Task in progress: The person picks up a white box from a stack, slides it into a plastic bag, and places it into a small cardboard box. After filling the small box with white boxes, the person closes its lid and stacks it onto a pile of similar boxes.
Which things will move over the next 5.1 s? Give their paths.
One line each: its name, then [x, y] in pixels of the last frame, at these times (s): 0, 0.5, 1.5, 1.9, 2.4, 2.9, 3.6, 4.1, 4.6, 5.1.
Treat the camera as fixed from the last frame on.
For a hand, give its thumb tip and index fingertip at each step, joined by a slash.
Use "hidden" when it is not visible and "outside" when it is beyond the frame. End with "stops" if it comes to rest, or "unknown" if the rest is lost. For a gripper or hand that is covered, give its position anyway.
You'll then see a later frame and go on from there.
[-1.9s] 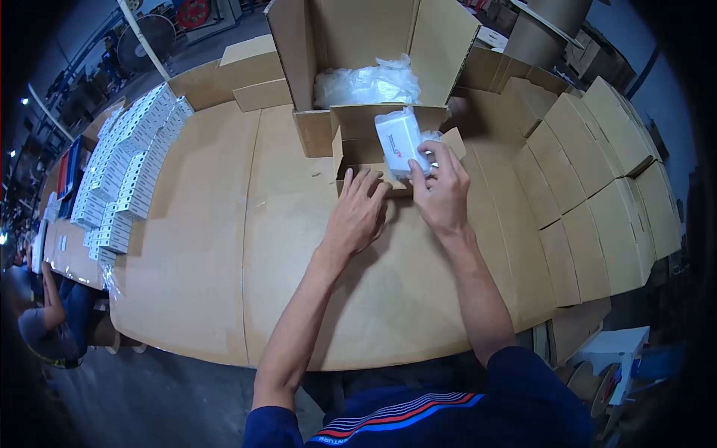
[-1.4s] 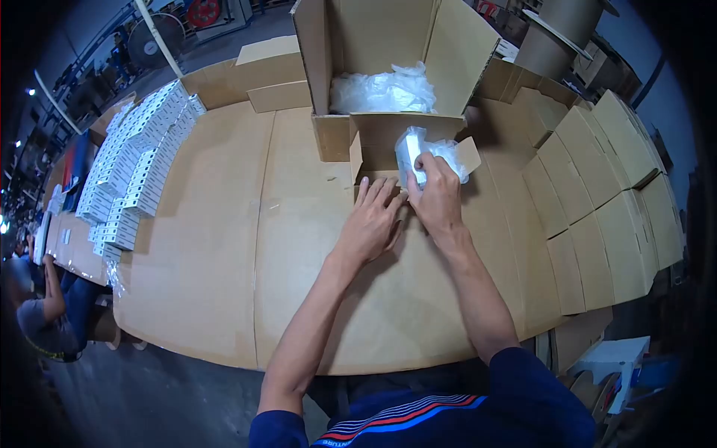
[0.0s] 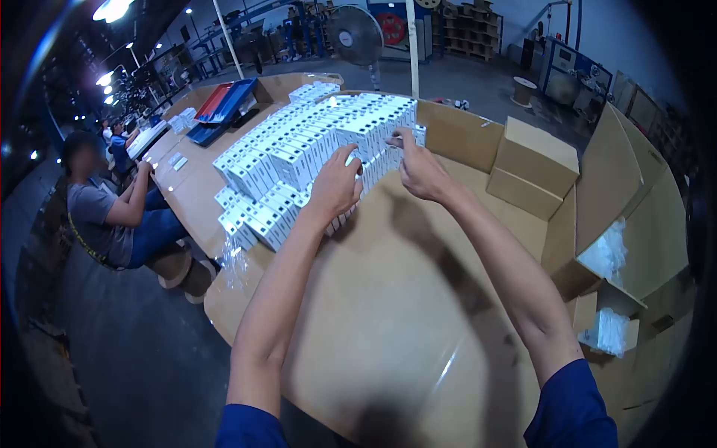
white product box: [370, 146] [357, 134] [575, 308] [663, 262] [664, 246] [663, 237] [640, 388] [595, 434] [583, 442] [585, 431]
clear plastic bag: hidden hidden hidden hidden [581, 239] [637, 253] [602, 412] outside [554, 443] [550, 433]
left hand: [356, 180]/[357, 166] [347, 152]/[357, 136] [542, 335]/[552, 325] [624, 254]/[621, 248] [579, 237]/[577, 232] [646, 220]/[640, 218] [609, 394]/[607, 383] outside/[563, 445] [555, 445]/[547, 436] outside/[552, 431]
right hand: [407, 164]/[398, 136] [386, 143]/[376, 122] [565, 311]/[556, 300] [654, 273]/[650, 264] [654, 253]/[651, 244] [646, 246]/[651, 223] [619, 403]/[618, 392] outside/[578, 438] outside/[561, 441] [562, 444]/[559, 442]

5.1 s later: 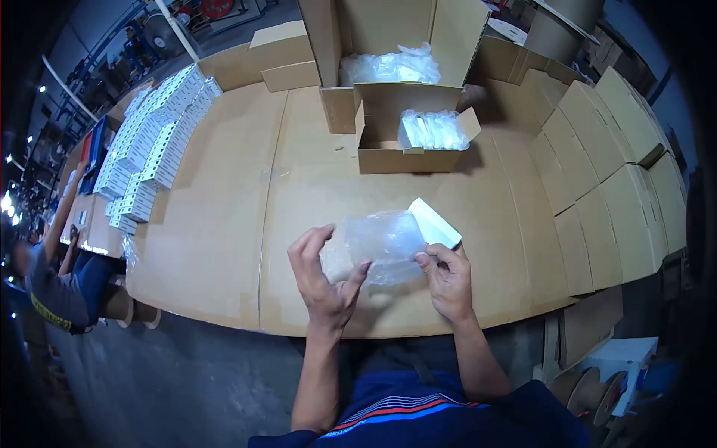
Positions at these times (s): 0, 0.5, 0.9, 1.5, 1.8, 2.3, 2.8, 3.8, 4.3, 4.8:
white product box: [430, 230] [428, 225] [424, 232] [426, 230] [459, 192] [422, 193] [406, 199] [365, 226] [373, 235] [375, 246]
clear plastic bag: [383, 246] [393, 254] [384, 262] [374, 246] [385, 258] [385, 261] [382, 257] [373, 248] [375, 235] [375, 247]
left hand: [378, 259]/[325, 228] [384, 242]/[375, 228] [373, 222]/[368, 227] [394, 267]/[371, 241] [394, 278]/[367, 250] [392, 278]/[364, 251] [387, 275]/[362, 250] [338, 245]/[349, 228] [338, 239]/[343, 216] [358, 238]/[364, 229]
right hand: [415, 256]/[416, 256] [414, 254]/[419, 252] [413, 261]/[417, 256] [414, 260]/[415, 255] [476, 202]/[503, 169] [438, 209]/[458, 163] [433, 210]/[427, 176] [406, 222]/[402, 204] [409, 227]/[408, 220] [387, 243]/[396, 236]

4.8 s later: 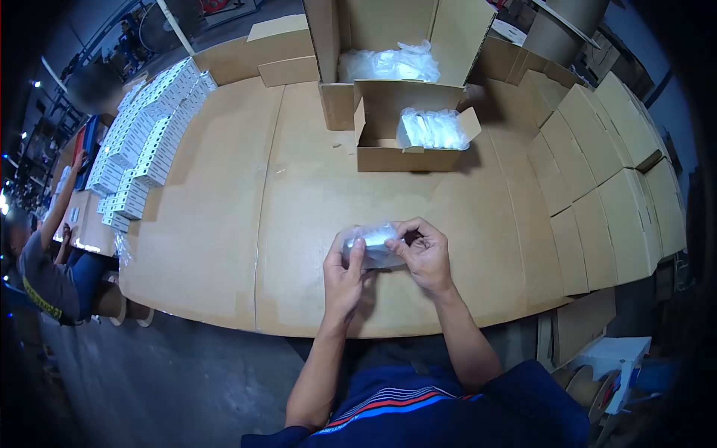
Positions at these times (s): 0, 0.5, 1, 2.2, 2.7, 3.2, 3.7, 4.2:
white product box: [374, 245] [374, 244] [386, 247] [405, 117] [396, 127] stops
clear plastic bag: [374, 246] [374, 241] [385, 249] [403, 117] [395, 126] stops
left hand: [358, 237]/[364, 229] [347, 232]/[360, 233] [376, 257]/[370, 229] [365, 181]/[359, 142] [364, 187]/[357, 142] [185, 152]/[178, 140] [155, 122]/[151, 114] [146, 117]/[147, 106]
right hand: [387, 243]/[396, 236] [396, 258]/[388, 242] [398, 256]/[393, 235] [407, 134]/[413, 124] [403, 144]/[408, 146] [250, 117]/[242, 100] [172, 100]/[163, 92] [168, 103]/[160, 93]

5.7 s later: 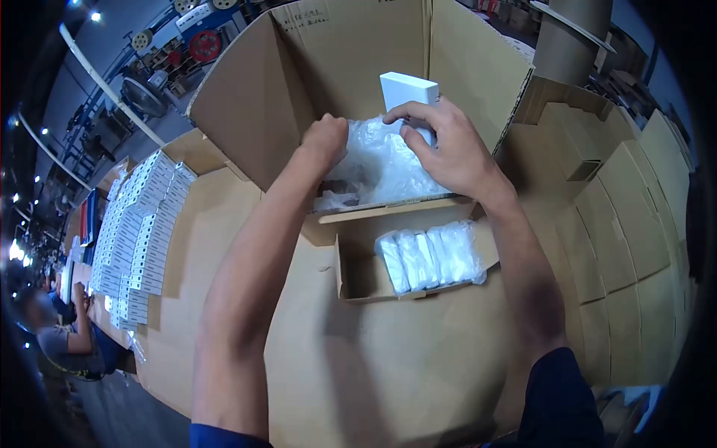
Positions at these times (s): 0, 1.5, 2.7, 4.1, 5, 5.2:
white product box: [410, 103] [402, 67] [435, 403] [453, 392] [398, 444] [375, 439]
clear plastic bag: [361, 146] [358, 109] [376, 421] [394, 405] [399, 423] [393, 419]
left hand: [335, 143]/[334, 142] [336, 91]/[332, 92] [324, 417]/[338, 412] [396, 438]/[375, 402] [402, 435]/[388, 411] [400, 431]/[386, 408]
right hand: [409, 130]/[394, 122] [362, 104]/[379, 56] [409, 430]/[411, 420] [421, 421]/[429, 413] outside/[454, 446] [396, 444]/[416, 446]

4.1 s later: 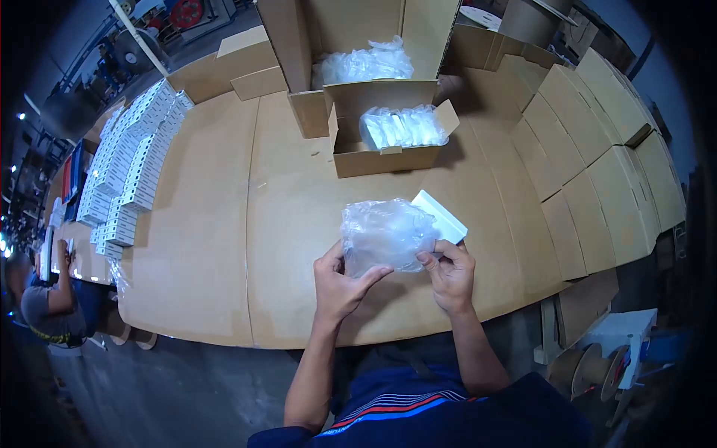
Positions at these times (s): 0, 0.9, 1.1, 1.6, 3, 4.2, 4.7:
white product box: [437, 221] [403, 183] [381, 200] [395, 215] [372, 233] [373, 251] [376, 239]
clear plastic bag: [387, 236] [392, 260] [386, 257] [387, 256] [371, 229] [366, 247] [374, 245]
left hand: [392, 271]/[368, 234] [397, 275]/[381, 245] [395, 271]/[378, 247] [395, 271]/[381, 249] [333, 231]/[344, 208] [332, 232]/[343, 222] [366, 249]/[364, 233]
right hand: [413, 258]/[419, 251] [422, 203]/[450, 182] [400, 214]/[418, 205] [410, 217]/[422, 211] [406, 228]/[404, 219] [392, 261]/[382, 238] [396, 249]/[389, 229]

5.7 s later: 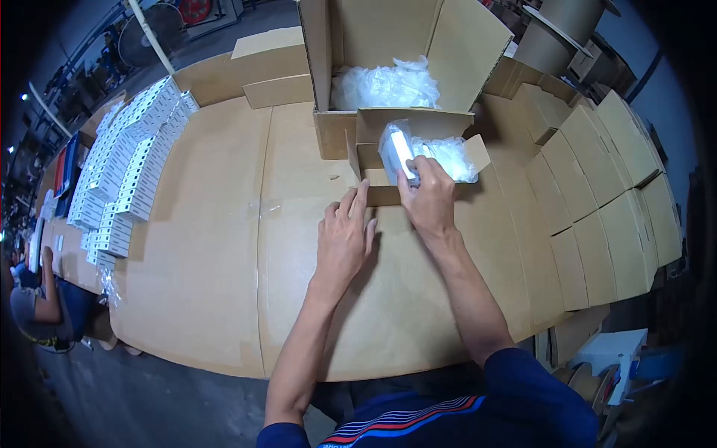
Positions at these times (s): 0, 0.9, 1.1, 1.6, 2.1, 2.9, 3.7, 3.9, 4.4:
white product box: hidden hidden hidden [131, 128] [132, 125] [130, 132] [312, 63] [413, 19] [448, 32]
left hand: [370, 224]/[363, 181] [241, 218]/[230, 185] [177, 202]/[163, 178] [138, 156]/[131, 145] [131, 141]/[129, 124] [132, 153]/[125, 141] [285, 120]/[284, 147] [373, 88]/[362, 98] [397, 96]/[403, 84]
right hand: [402, 173]/[410, 166] [357, 199]/[384, 147] [254, 184]/[239, 134] [158, 132]/[147, 117] [152, 123]/[143, 111] [156, 125]/[154, 104] [313, 77]/[299, 82] [413, 37]/[398, 34] [437, 39]/[428, 31]

